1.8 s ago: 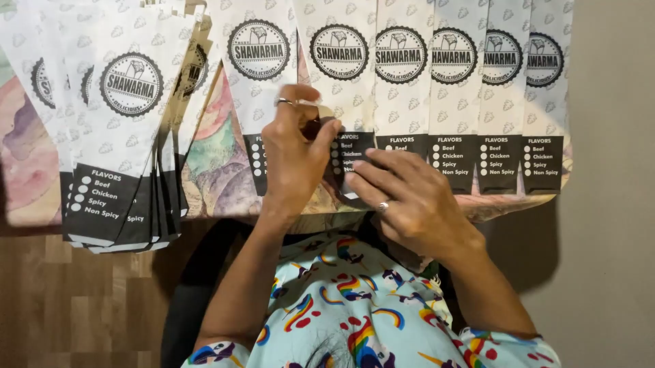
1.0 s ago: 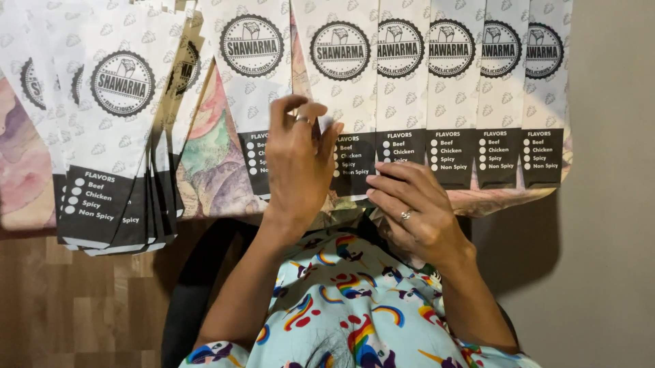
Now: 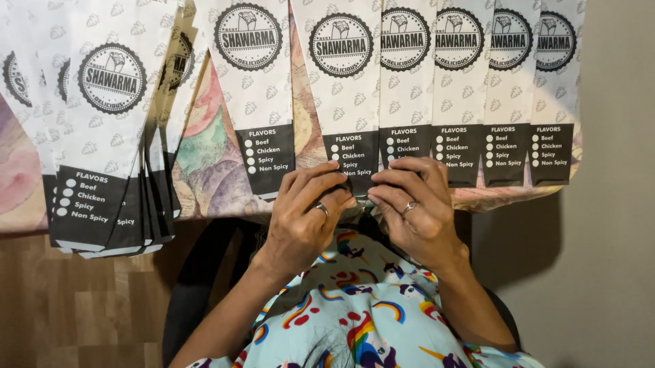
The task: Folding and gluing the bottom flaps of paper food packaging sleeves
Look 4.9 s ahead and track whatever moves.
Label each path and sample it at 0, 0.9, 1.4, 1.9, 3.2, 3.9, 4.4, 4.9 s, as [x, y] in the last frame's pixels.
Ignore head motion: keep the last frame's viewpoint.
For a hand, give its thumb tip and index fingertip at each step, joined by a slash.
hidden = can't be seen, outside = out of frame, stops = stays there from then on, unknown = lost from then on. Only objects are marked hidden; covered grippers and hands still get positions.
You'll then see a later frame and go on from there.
white and black shawarma paper sleeve: [255, 79] [255, 79] [255, 80] [279, 85] [281, 90] [283, 89] stops
left hand: [354, 194]/[348, 195] [337, 187]/[344, 190] [261, 163]/[232, 142] [274, 165]/[259, 156] [299, 201]/[293, 200] [294, 190]/[287, 197] [271, 195]/[283, 196] [122, 163]/[58, 162]
right hand: [369, 188]/[372, 191] [370, 184]/[363, 179] [364, 179]/[360, 176] [360, 180]/[361, 176] [311, 195]/[311, 199] [301, 194]/[310, 193] [322, 191]/[312, 195] [325, 188]/[315, 190]

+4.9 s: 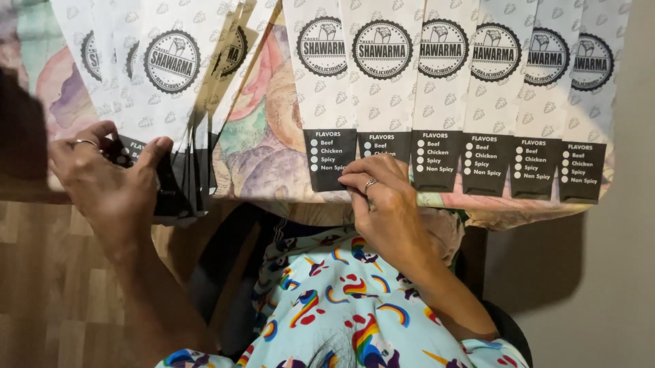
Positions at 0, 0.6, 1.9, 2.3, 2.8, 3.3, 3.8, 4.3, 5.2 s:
white and black shawarma paper sleeve: [162, 98] [128, 88] [273, 81] [270, 82] [268, 84] [273, 84] [271, 85] [268, 87] [274, 83]
left hand: [166, 140]/[113, 132] [89, 144]/[79, 146] [269, 151]/[263, 151] [256, 185]/[267, 182] [261, 186]/[255, 160] [262, 163]/[247, 141] [257, 190]/[266, 182] [256, 190]/[263, 189] [273, 180]/[263, 181]
right hand: [352, 181]/[342, 181] [356, 183]/[341, 179] [283, 191]/[283, 188] [277, 188]/[278, 186] [278, 197]/[282, 171] [281, 196]/[289, 178] [280, 197]/[290, 178] [277, 195]/[283, 188] [278, 181]/[288, 182]

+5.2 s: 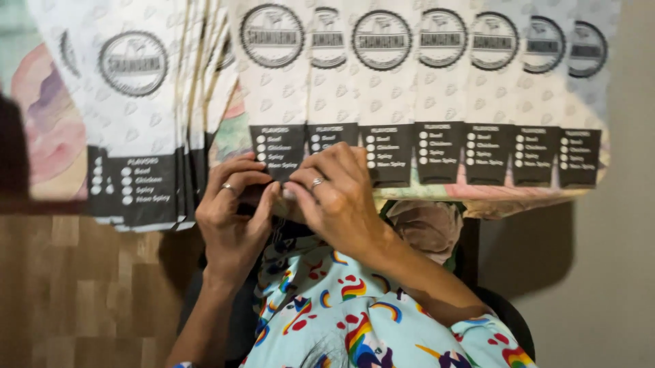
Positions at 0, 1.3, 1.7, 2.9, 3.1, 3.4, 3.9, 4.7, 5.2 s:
white and black shawarma paper sleeve: [275, 78] hidden [272, 47] stops
white glue bottle with red tip: hidden hidden hidden outside outside outside [649, 170] outside [649, 178]
right hand: [283, 180]/[294, 180] [297, 187]/[294, 176] [651, 132]/outside outside outside outside [629, 183]/outside outside [620, 187]/outside

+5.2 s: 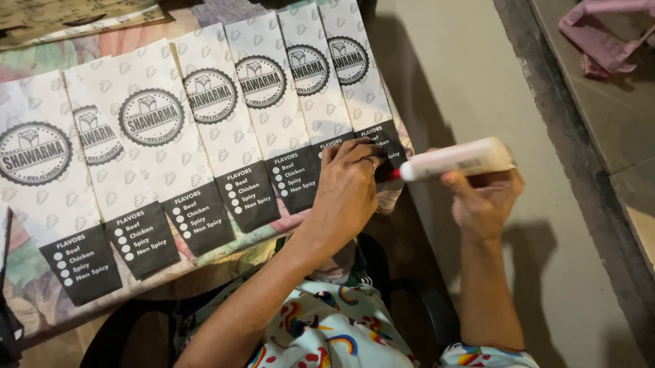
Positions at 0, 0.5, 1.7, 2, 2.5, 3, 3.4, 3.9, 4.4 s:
white glue bottle with red tip: [456, 160] [454, 159] [442, 158] [410, 167] [446, 161] [383, 167] [381, 168] [385, 170] [358, 177]
left hand: [370, 171]/[378, 171] [371, 176]/[376, 170] [352, 190]/[343, 178] [339, 181]/[336, 184] [303, 180]/[325, 172] [304, 194]/[295, 199] [307, 205]/[295, 196] [313, 209]/[296, 193] [295, 195]/[292, 198]
right hand: [439, 176]/[472, 154] [440, 173]/[472, 151] [417, 174]/[451, 150] [390, 183]/[423, 157] [439, 174]/[458, 157] [368, 188]/[399, 152] [367, 187]/[395, 151] [372, 187]/[403, 153] [348, 195]/[374, 166]

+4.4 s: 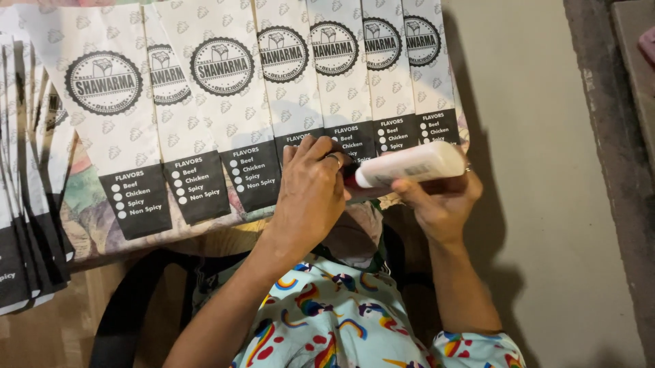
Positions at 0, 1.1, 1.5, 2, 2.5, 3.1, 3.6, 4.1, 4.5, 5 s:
white glue bottle with red tip: [408, 167] [347, 175] [414, 166] [363, 176] [382, 169] [297, 186] [347, 183] [354, 179] [317, 179] [227, 199]
left hand: [343, 174]/[340, 176] [307, 208]/[303, 184] [310, 196]/[306, 181] [292, 186]/[307, 186] [263, 194]/[261, 191] [266, 222]/[258, 193] [264, 206]/[259, 197] [243, 205]/[261, 203] [210, 218]/[202, 213] [211, 233]/[204, 218]
right hand: [396, 182]/[427, 157] [321, 200]/[353, 166] [401, 189]/[435, 159] [341, 196]/[374, 164] [376, 190]/[418, 160] [291, 212]/[319, 168] [349, 204]/[377, 173] [342, 201]/[373, 170] [309, 209]/[344, 173] [211, 225]/[233, 185]

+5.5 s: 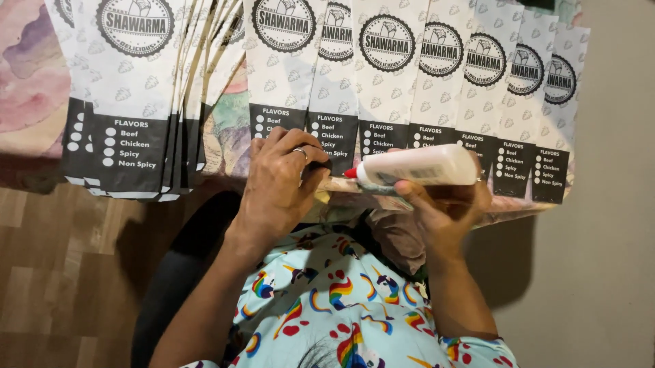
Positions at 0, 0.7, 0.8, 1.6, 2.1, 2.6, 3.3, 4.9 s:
white glue bottle with red tip: [417, 168] [431, 165] [427, 160] [343, 147] [358, 144] [331, 150] [469, 119] outside
left hand: [322, 167]/[323, 162] [298, 159]/[314, 166] [275, 154]/[284, 155] [265, 169]/[263, 154] [264, 169]/[264, 153] [261, 160]/[262, 156] [247, 169]/[272, 148] [432, 256]/[409, 254]
right hand: [404, 182]/[451, 159] [414, 183]/[455, 160] [412, 186]/[452, 161] [332, 168]/[364, 130] [341, 165]/[375, 133] [309, 171]/[351, 133] [478, 120]/[498, 99] [636, 25]/[650, 27]

